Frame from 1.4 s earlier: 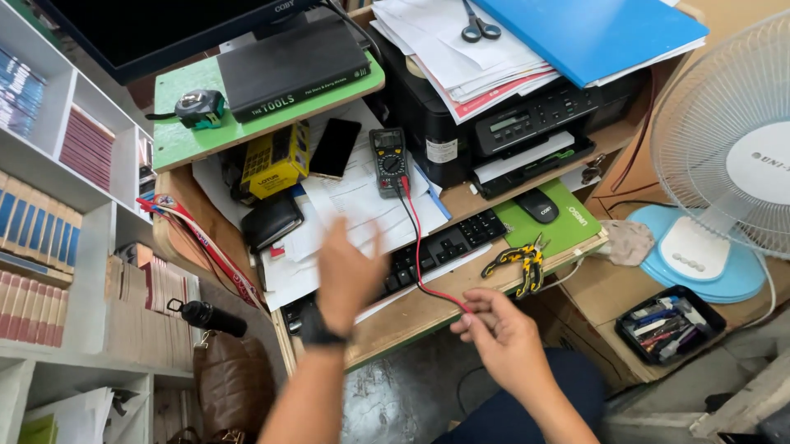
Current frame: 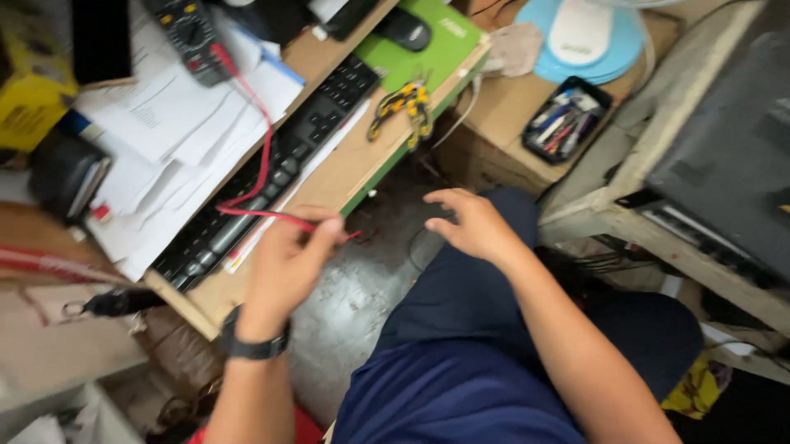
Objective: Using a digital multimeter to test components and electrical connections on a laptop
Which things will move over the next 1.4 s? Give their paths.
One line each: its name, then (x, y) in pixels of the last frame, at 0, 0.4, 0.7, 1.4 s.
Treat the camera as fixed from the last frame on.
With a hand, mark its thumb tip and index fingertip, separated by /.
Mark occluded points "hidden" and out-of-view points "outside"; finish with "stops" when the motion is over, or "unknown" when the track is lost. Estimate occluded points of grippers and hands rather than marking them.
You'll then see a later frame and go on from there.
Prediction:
red multimeter test lead: (235, 207) (289, 189) (285, 184) hidden
left hand: (339, 221)/(339, 214) (334, 229)/(320, 219) (313, 232)/(293, 218) (752, 254)/(758, 234)
right hand: (432, 224)/(427, 201) (452, 229)/(446, 207) (525, 247)/(520, 219) outside

